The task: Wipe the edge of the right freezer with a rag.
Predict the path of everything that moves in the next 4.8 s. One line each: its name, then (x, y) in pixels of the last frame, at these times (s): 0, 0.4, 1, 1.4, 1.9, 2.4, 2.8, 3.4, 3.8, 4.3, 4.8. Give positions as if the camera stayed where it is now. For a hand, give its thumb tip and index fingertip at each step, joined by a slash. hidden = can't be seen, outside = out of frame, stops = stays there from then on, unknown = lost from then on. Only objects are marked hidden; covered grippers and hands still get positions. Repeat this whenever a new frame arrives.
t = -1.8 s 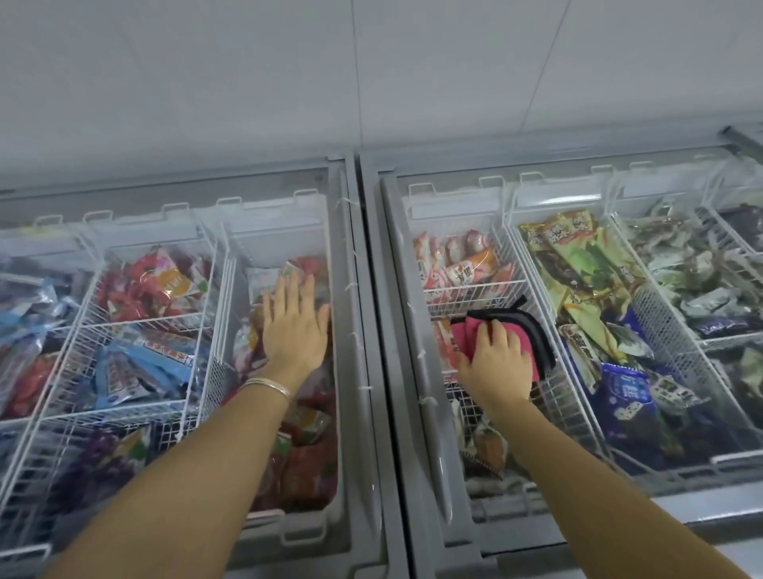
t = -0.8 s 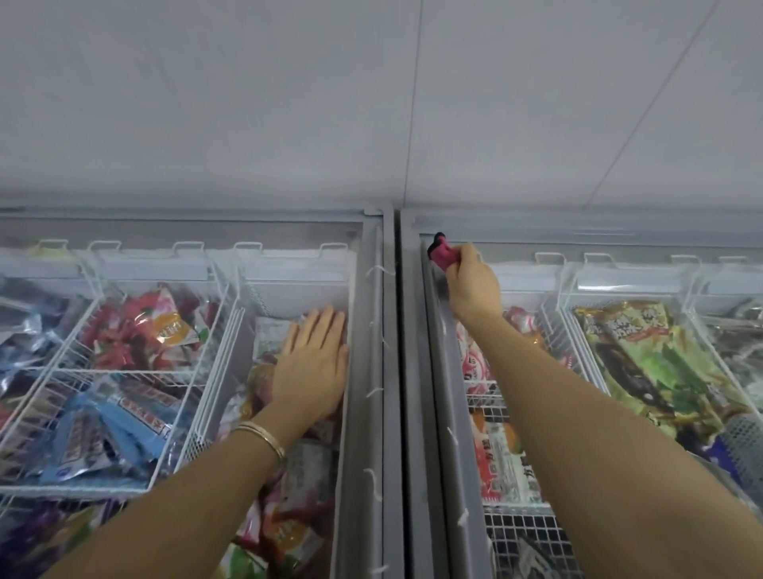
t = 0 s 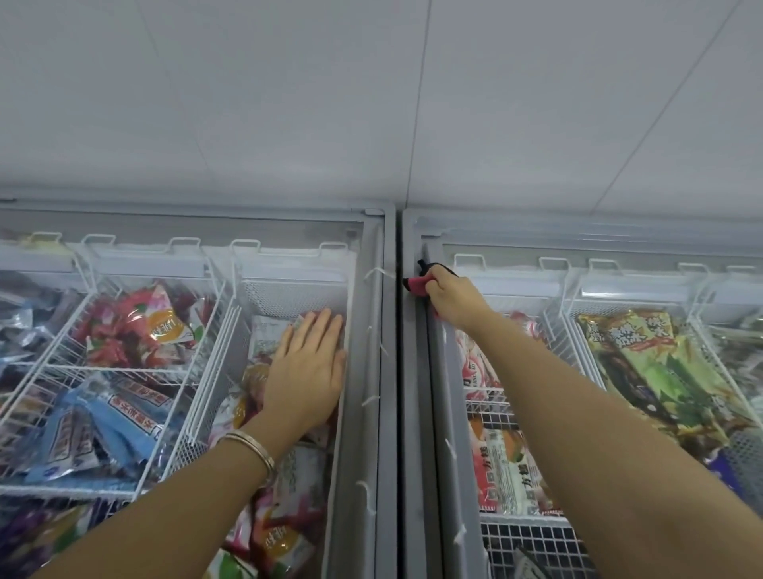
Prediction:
pink and black rag: (421, 281) (442, 356) outside outside (448, 470) (431, 326) (429, 273) (428, 290) (431, 375) (446, 500) (436, 542)
left hand: (342, 349)/(337, 317) (340, 349)/(333, 323) (339, 380)/(334, 344) (338, 381)/(334, 346) (345, 342)/(343, 315) (345, 335)/(342, 316) (343, 334)/(343, 317) (345, 335)/(346, 316) (339, 339)/(339, 319) (337, 351)/(337, 328) (336, 358)/(338, 330)
right hand: (432, 281)/(428, 288) (439, 358)/(435, 369) outside outside/(462, 573) (447, 468)/(446, 436) (436, 357)/(436, 327) (424, 274)/(429, 257) (426, 287)/(427, 273) (435, 364)/(433, 339) (444, 489)/(439, 450) (443, 513)/(440, 491)

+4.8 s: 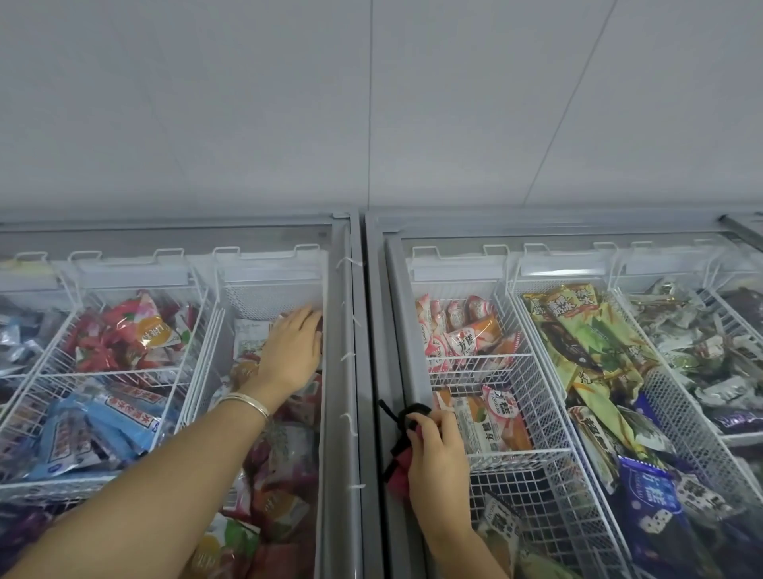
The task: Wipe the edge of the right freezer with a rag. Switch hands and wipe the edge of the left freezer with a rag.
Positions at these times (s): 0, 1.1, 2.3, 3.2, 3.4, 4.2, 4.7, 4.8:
pink and black rag: (405, 451) (360, 385) (362, 436) (355, 314) (356, 281) (357, 243) (356, 260) (359, 270)
left hand: (316, 330)/(317, 309) (366, 371)/(363, 359) (378, 453)/(330, 415) (355, 348)/(341, 301) (354, 306)/(339, 261) (354, 256)/(349, 237) (358, 272)/(352, 259) (358, 283)/(352, 267)
right hand: (412, 436)/(408, 420) (383, 363)/(397, 329) (424, 383)/(433, 363) (426, 334)/(431, 313) stops

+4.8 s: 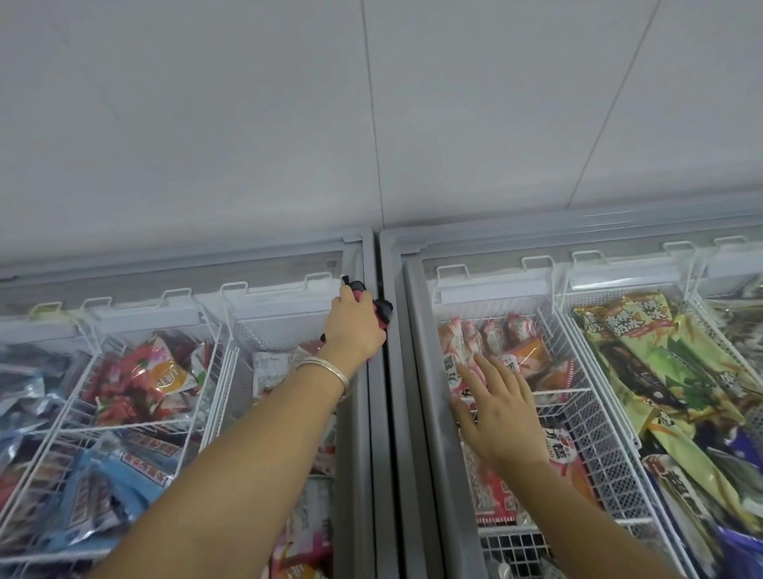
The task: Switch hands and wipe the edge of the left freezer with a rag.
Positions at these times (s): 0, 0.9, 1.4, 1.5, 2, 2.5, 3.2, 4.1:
pink and black rag: (372, 308) (377, 523) (373, 464) (373, 425) (371, 312) (368, 278) (364, 305) (346, 257)
left hand: (372, 324)/(364, 304) (385, 571)/(381, 524) (378, 510)/(375, 465) (380, 462)/(370, 418) (376, 329)/(360, 297) (369, 294)/(357, 271) (358, 305)/(360, 300) (334, 268)/(350, 263)
right hand: (455, 394)/(462, 365) (456, 394)/(461, 362) (457, 385)/(468, 360) (452, 374)/(460, 349) (434, 353)/(443, 339) stops

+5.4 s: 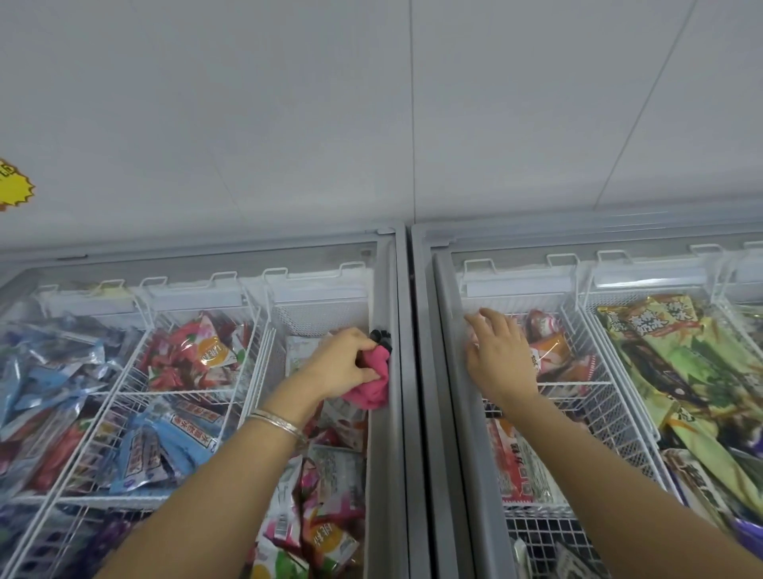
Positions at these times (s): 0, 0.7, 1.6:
pink and black rag: (371, 374) (326, 398) (311, 401)
left hand: (380, 375)/(378, 362) (327, 379)/(328, 375) (307, 388)/(272, 342)
right hand: (473, 343)/(470, 317) (332, 388)/(342, 370) (328, 382)/(337, 355)

